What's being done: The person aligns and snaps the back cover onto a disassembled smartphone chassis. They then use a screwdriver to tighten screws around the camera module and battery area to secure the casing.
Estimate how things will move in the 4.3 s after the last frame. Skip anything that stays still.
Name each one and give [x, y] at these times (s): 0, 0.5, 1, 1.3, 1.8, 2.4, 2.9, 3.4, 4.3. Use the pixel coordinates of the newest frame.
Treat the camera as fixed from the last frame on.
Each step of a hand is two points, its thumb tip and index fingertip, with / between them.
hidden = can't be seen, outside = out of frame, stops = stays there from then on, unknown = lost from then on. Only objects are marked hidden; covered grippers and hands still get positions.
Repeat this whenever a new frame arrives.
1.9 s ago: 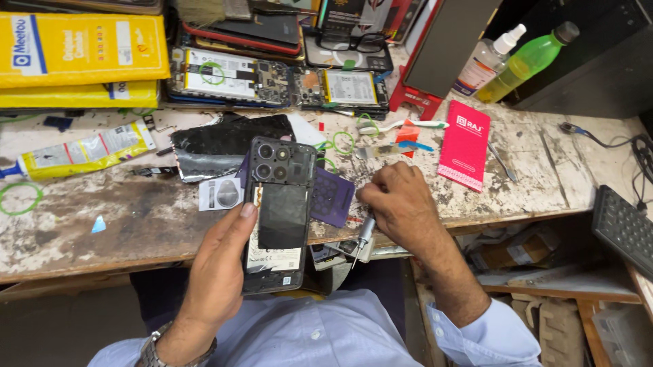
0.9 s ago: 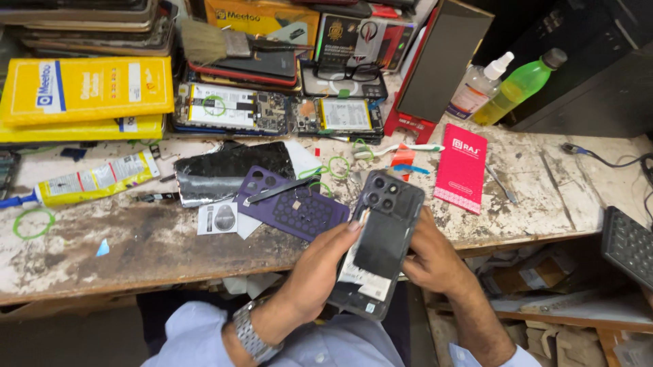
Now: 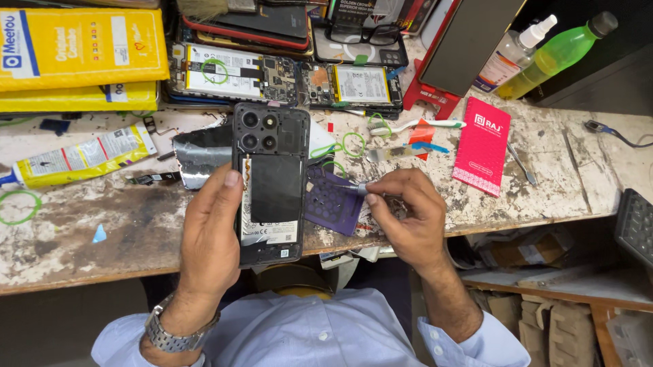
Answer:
opened smartphone chassis: [270, 185] [267, 185] [263, 171] [266, 175] [259, 173] [272, 167] [246, 145] [251, 136] [255, 186]
silver precision screwdriver: [365, 190] [362, 189] [363, 186] [336, 192] [327, 193] [320, 202] [314, 183] [306, 160] [308, 208]
left hand: [232, 177]/[259, 161] [227, 177]/[231, 144] [275, 194]/[279, 173] [283, 200]/[284, 184] [275, 197]/[277, 188] [278, 189]/[278, 178] [267, 147]/[266, 139] [254, 158]/[259, 146] [256, 206]/[264, 197]
right hand: [371, 197]/[373, 189] [367, 197]/[369, 187] [375, 192]/[375, 184] [349, 197]/[349, 188] [336, 200]/[340, 191] [315, 181]/[317, 176] [298, 150]/[297, 140] [322, 153]/[328, 146] [317, 218]/[320, 214]

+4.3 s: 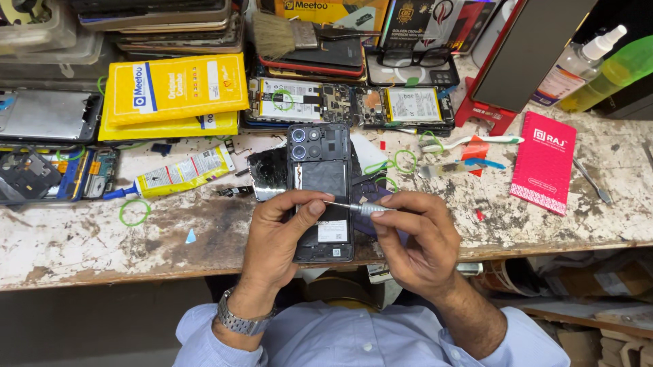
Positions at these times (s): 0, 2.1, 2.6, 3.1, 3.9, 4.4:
opened smartphone chassis: [320, 189] hidden [309, 177] [317, 194] stops
silver precision screwdriver: [369, 209] hidden hidden [379, 207] [377, 222] [372, 226]
right hand: [378, 218]/[381, 214] [347, 189]/[343, 175] [413, 197]/[413, 184] [386, 218]/[385, 201] [378, 232]/[372, 221] [380, 240]/[367, 228]

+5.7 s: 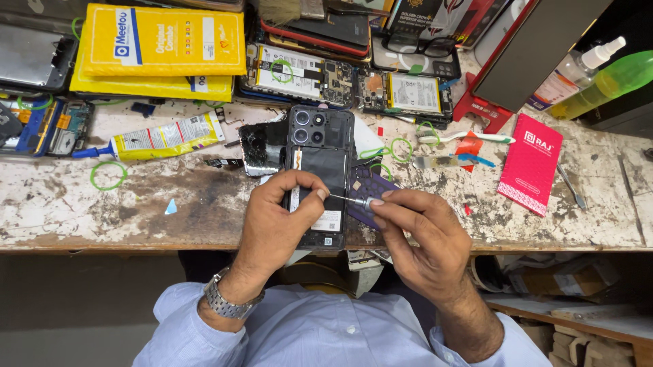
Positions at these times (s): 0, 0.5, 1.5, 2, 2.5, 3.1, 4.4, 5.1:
opened smartphone chassis: [318, 175] [314, 172] [309, 170] [308, 169] [313, 167] [317, 166] [303, 158] [299, 155]
silver precision screwdriver: [373, 205] [369, 209] [341, 225] [342, 221] [371, 183] [368, 187] [376, 221] [352, 228]
left hand: [322, 196]/[324, 194] [300, 176]/[321, 177] [290, 174]/[320, 175] [291, 176]/[319, 176] [319, 185]/[327, 175] [323, 186]/[327, 178] [313, 191]/[309, 142] [310, 189]/[307, 139]
right hand: [377, 215]/[380, 204] [375, 216]/[381, 205] [351, 234]/[348, 222] [353, 231]/[350, 219] [379, 192]/[383, 181] [373, 198]/[375, 188] [385, 233]/[378, 221] [359, 245]/[343, 230]

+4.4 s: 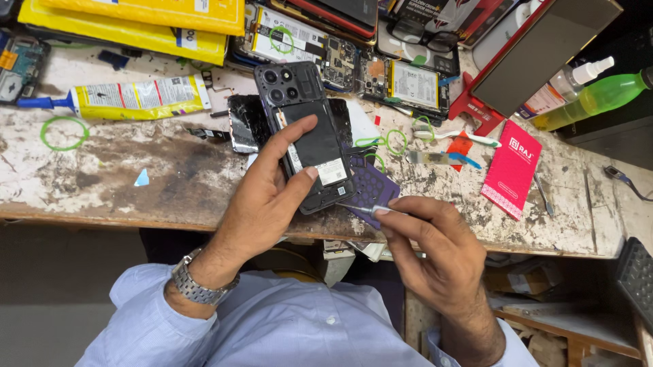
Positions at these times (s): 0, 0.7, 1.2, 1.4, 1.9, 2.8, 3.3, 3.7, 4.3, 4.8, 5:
opened smartphone chassis: [305, 138] [303, 133] [302, 133] [299, 133] [300, 128] [301, 133] [294, 126] [292, 134] [291, 137] [298, 139] [311, 146]
silver precision screwdriver: [380, 212] [355, 217] [338, 219] hidden hidden hidden hidden hidden hidden hidden [409, 166]
small side-button flex cable: [351, 173] [351, 173] [351, 173] [351, 173] [351, 173] [351, 173] [351, 173] [357, 169] [366, 162] [373, 156] [366, 164]
left hand: [314, 175]/[314, 121] [311, 173]/[314, 117] [310, 174]/[311, 117] [307, 175]/[307, 114] [306, 173]/[306, 112] [308, 172]/[308, 113] [304, 173]/[299, 115] [302, 165]/[300, 128] [306, 166]/[305, 132] [316, 168]/[317, 147] [335, 174]/[334, 160]
right hand: [387, 224]/[385, 212] [359, 235]/[347, 220] [341, 236]/[338, 205] [346, 241]/[327, 207] [325, 247]/[313, 207] [344, 248]/[327, 218] [423, 180]/[422, 164] [359, 182]/[359, 169] [389, 167]/[381, 160] [381, 164]/[382, 155] [378, 165]/[374, 164]

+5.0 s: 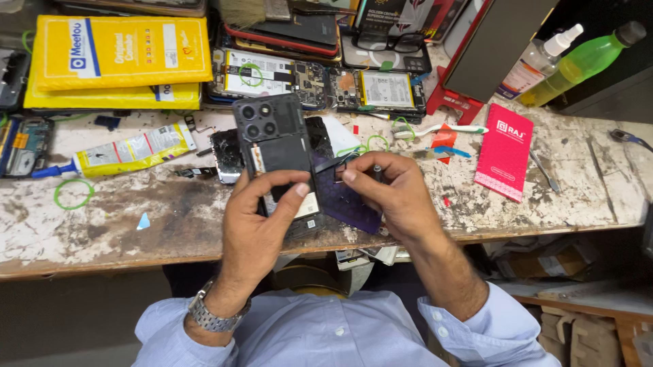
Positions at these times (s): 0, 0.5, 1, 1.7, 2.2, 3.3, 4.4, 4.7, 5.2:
opened smartphone chassis: [279, 168] [287, 172] [288, 174] [282, 173] [291, 176] [284, 175] stops
silver precision screwdriver: [377, 170] [360, 179] [364, 183] [369, 188] [357, 177] [368, 173] [359, 178] stops
small side-button flex cable: [339, 175] [317, 190] [311, 187] [321, 179] [316, 181] [319, 176] [312, 179] stops
left hand: [304, 190]/[303, 177] [304, 194]/[301, 191] [299, 194]/[301, 193] [298, 191]/[298, 189] [297, 193]/[304, 190] [293, 195]/[297, 194] [301, 196]/[302, 187] stops
right hand: [348, 174]/[345, 174] [325, 189]/[323, 181] [322, 197]/[315, 187] [330, 189]/[331, 165] [319, 188]/[312, 170] [326, 183]/[326, 169] [316, 181]/[317, 170] stops

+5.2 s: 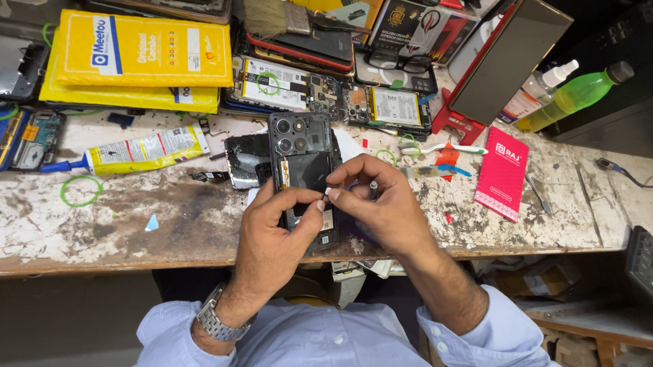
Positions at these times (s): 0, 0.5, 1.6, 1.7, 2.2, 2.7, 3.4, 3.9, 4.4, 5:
opened smartphone chassis: [305, 181] [301, 213] [319, 271] [320, 274] [319, 270] [328, 271] [335, 260] [314, 186] [311, 186] [305, 186]
silver precision screwdriver: [373, 188] [444, 194] hidden hidden hidden hidden [482, 211] [475, 189] [448, 200] [398, 201]
small side-button flex cable: [328, 192] [386, 179] [383, 219] [381, 220] hidden hidden hidden hidden hidden hidden
left hand: [318, 205]/[320, 197] [289, 213]/[300, 168] [313, 266]/[336, 216] [314, 269]/[331, 210] [308, 264]/[334, 198] [319, 269]/[343, 197] [332, 261]/[327, 186] [314, 195]/[283, 131] [312, 197]/[308, 164] [306, 194]/[310, 171]
right hand: [334, 194]/[335, 180] [398, 180]/[411, 173] [403, 229]/[398, 228] [401, 231]/[394, 229] [384, 223]/[367, 223] [389, 215]/[390, 217] [453, 185]/[456, 185] [458, 172]/[461, 168] [431, 193]/[457, 178] [390, 206]/[411, 189]

